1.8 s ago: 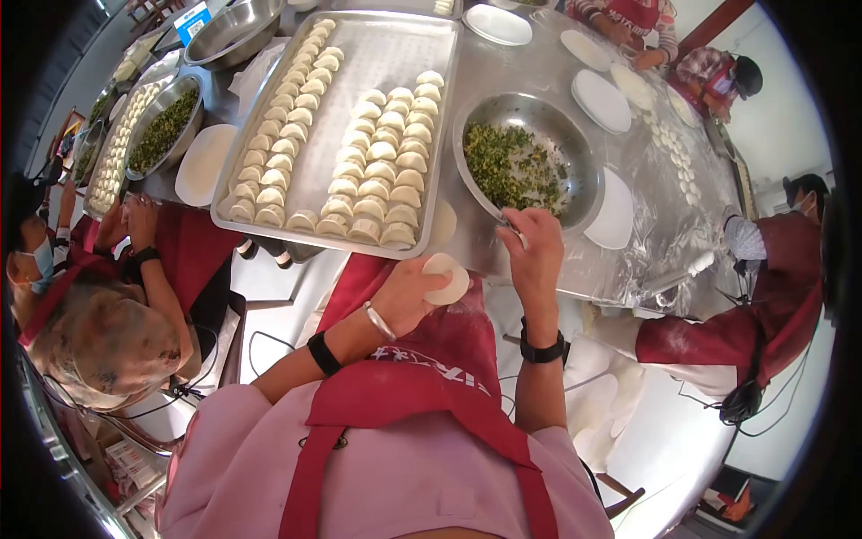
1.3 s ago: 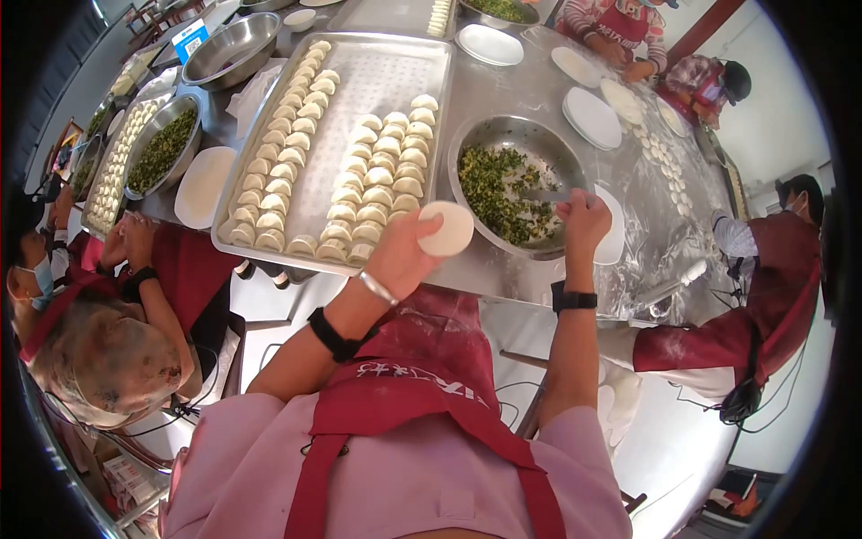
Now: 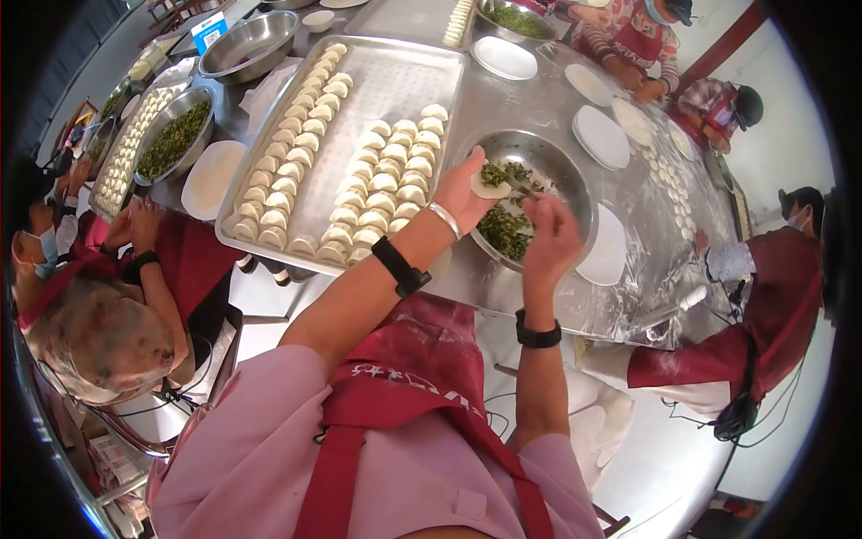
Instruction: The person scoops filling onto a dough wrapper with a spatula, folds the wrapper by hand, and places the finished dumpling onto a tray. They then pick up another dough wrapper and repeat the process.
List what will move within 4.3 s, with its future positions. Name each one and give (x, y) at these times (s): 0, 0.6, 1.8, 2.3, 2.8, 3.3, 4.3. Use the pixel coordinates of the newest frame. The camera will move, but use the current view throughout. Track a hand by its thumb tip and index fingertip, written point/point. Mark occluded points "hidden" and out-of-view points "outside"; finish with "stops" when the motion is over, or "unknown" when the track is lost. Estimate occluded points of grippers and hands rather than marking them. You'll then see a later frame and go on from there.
round dough wrapper: (490, 181) (482, 194) (475, 215) (487, 207) (484, 199) (476, 204) (461, 254)
flat metal spatula: (521, 189) (526, 211) (513, 228) (520, 222) (549, 230) (496, 231) hidden
left hand: (479, 150)/(497, 154) (464, 163)/(492, 168) (459, 179)/(488, 189) (456, 165)/(499, 179) (450, 157)/(496, 166) (443, 155)/(485, 163) (444, 217)/(477, 231)
right hand: (540, 207)/(542, 200) (566, 218)/(556, 214) (550, 228)/(541, 224) (552, 235)/(541, 228) (578, 264)/(570, 247) (510, 298)/(510, 286) (481, 276)/(485, 265)

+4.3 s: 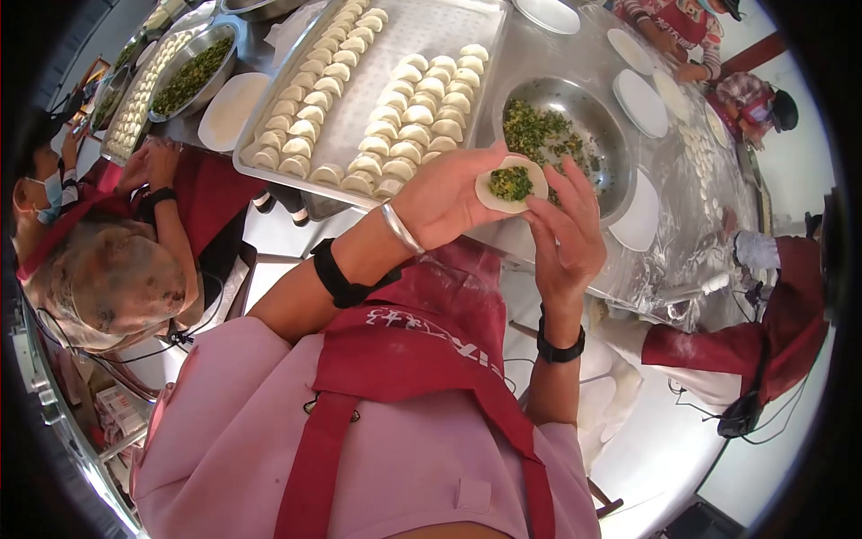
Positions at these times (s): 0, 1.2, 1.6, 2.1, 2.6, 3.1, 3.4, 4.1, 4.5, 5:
round dough wrapper: (510, 185) (520, 181) (520, 189) (518, 197) (511, 205) (507, 219) (505, 217) (505, 215) (501, 220) (500, 230)
left hand: (495, 141)/(528, 162) (514, 184)/(518, 153) (515, 193)/(523, 166) (509, 199)/(518, 173) (508, 209)/(521, 187) (502, 217)/(521, 190) (502, 218)/(522, 179) (509, 232)/(523, 194) (505, 231)/(523, 196) (501, 235)/(515, 192)
right hand: (529, 211)/(536, 198) (535, 205)/(550, 183) (530, 203)/(542, 190) (526, 206)/(536, 189) (522, 210)/(532, 197) (508, 220)/(520, 209) (512, 223)/(519, 203) (517, 216)/(526, 202) (502, 224)/(512, 208) (499, 228)/(509, 213)

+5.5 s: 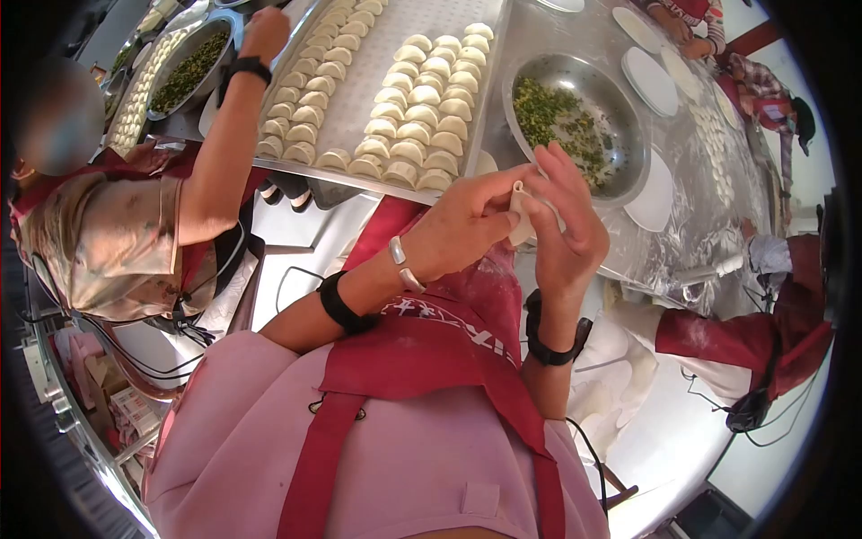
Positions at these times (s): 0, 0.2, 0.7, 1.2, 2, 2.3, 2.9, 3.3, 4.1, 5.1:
round dough wrapper: (520, 209) (528, 217) (525, 206) (511, 205) (518, 197) (518, 206) (505, 222) (493, 236) (516, 222) (496, 241)
left hand: (519, 218)/(535, 173) (524, 228)/(538, 184) (521, 225)/(537, 192) (523, 215)/(531, 179) (501, 191)/(531, 162) (506, 201)/(536, 172) (491, 184)/(532, 191) (492, 181)/(531, 202) (483, 187)/(526, 202) (485, 189)/(518, 226)
right hand: (525, 201)/(532, 177) (513, 208)/(519, 183) (513, 207)/(523, 183) (517, 201)/(520, 172) (528, 198)/(545, 171) (532, 201)/(537, 191) (516, 218)/(525, 197) (500, 237)/(505, 223) (509, 208)/(517, 192) (490, 216)/(488, 202)

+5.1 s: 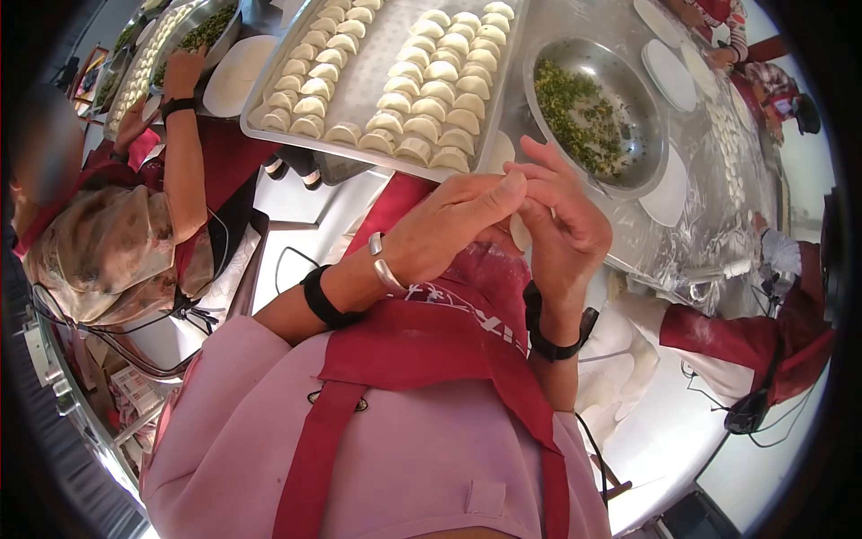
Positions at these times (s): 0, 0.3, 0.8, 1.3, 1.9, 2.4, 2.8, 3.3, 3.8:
round dough wrapper: (520, 222) (525, 194) (503, 188) (411, 144) (353, 121) (350, 117) stops
flat metal spatula: hidden hidden hidden hidden hidden (598, 185) (598, 185) (598, 185) (594, 151)
round dough wrapper: (501, 150) (501, 150) (501, 150) (501, 150) (501, 150) (493, 168) (487, 180) (482, 232) (491, 249)
left hand: (512, 166)/(542, 208) (494, 157)/(533, 175) (494, 144)/(531, 157) (367, 97)/(379, 78) (345, 114)/(361, 101) (350, 107)/(366, 92) (457, 207)/(467, 208) (481, 216)/(492, 215) (488, 237)/(509, 230)
right hand: (514, 196)/(513, 181) (518, 190)/(527, 156) (515, 178)/(525, 140) (539, 198)/(536, 172) (531, 207)/(529, 188) (495, 162)/(505, 126) (495, 180)/(498, 148) (570, 214)/(586, 197) (597, 147)/(602, 145)

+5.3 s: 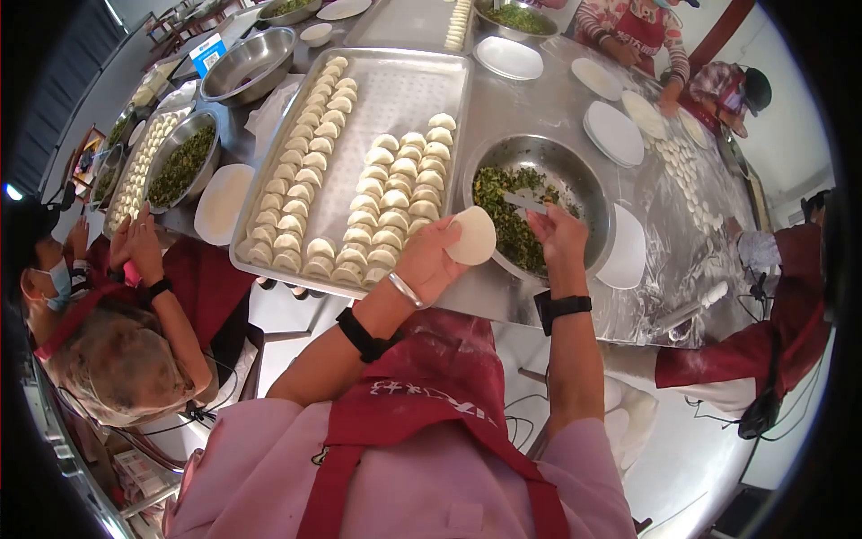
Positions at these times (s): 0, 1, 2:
round dough wrapper: (470, 236) (484, 197) (461, 203)
left hand: (459, 223)/(476, 216) (470, 180)/(490, 175) (440, 182)/(463, 181)
right hand: (552, 206)/(546, 203) (552, 236)/(550, 225) (557, 205)/(554, 205)

